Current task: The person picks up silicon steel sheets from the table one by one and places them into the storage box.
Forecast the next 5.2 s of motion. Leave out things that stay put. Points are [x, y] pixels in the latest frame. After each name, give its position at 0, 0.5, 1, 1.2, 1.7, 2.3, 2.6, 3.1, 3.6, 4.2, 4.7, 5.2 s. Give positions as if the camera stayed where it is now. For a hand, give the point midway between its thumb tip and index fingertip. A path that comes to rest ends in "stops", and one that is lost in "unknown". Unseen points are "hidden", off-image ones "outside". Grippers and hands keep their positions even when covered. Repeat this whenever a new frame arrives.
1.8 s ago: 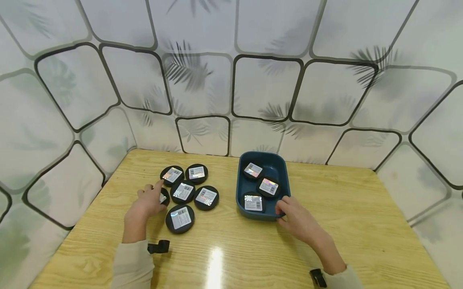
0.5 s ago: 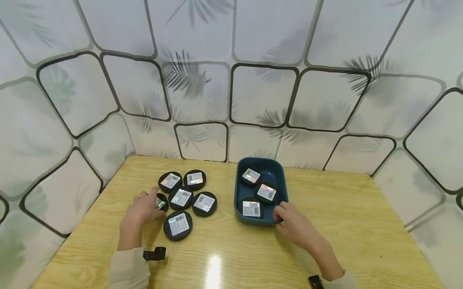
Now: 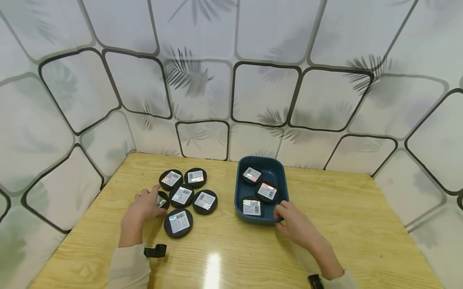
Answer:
black round silicon steel sheet with white label: [160, 201] [160, 201] [160, 201] [160, 201] [160, 201] [160, 201] [160, 201] [160, 201] [160, 202] [158, 196] [161, 191] [166, 187]
left hand: [163, 199] [163, 199] [162, 199] [163, 199] [163, 199] [163, 200] [163, 199] [163, 200] [163, 199] [162, 193] [165, 187] [171, 183]

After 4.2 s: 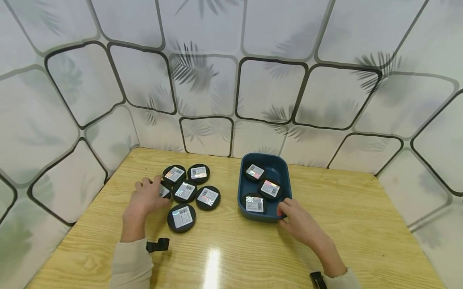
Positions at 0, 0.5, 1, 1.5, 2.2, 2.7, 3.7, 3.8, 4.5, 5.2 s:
black round silicon steel sheet with white label: [162, 192] [165, 186] [170, 182] [175, 182] [179, 180] [186, 179] [209, 184] [211, 185] [226, 193] [239, 196]
left hand: [166, 188] [169, 183] [175, 179] [180, 178] [183, 178] [191, 176] [214, 182] [216, 184] [231, 193] [246, 196]

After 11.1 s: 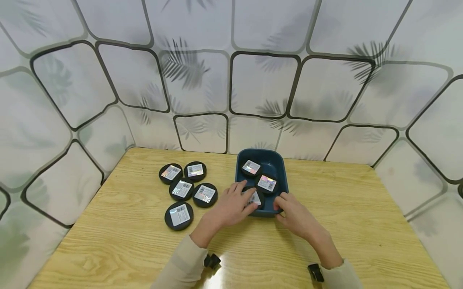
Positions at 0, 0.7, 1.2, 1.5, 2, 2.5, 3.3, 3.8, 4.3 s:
left hand: [256, 196] [251, 195] [245, 193] [239, 188] [220, 181] [201, 181] [193, 209] [190, 213] [190, 214]

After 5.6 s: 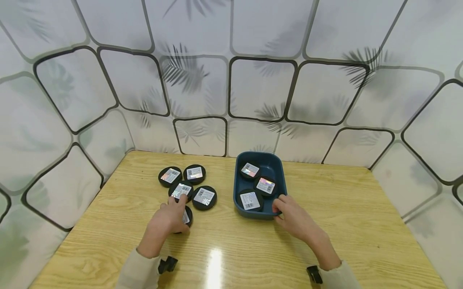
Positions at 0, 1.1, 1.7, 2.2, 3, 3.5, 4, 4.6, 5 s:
black round silicon steel sheet with white label: [182, 218] [184, 216] [188, 208] [192, 199] [194, 194] [197, 194] [203, 193] [208, 190] [216, 187]
left hand: [188, 216] [188, 215] [192, 208] [196, 200] [196, 191] [200, 191] [205, 190] [210, 187] [219, 185]

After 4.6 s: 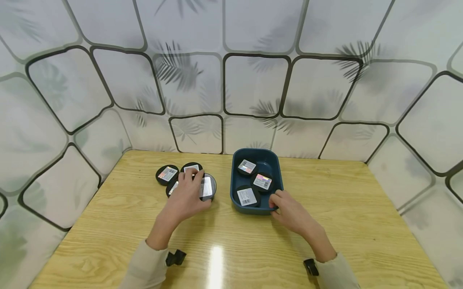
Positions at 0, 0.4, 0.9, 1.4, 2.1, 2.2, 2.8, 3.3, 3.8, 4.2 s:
black round silicon steel sheet with white label: [204, 187] [212, 184] [227, 181] [241, 178] [258, 174] [259, 174] [262, 176] stops
left hand: [207, 184] [215, 182] [230, 178] [244, 176] [261, 171] [262, 171] [266, 174] stops

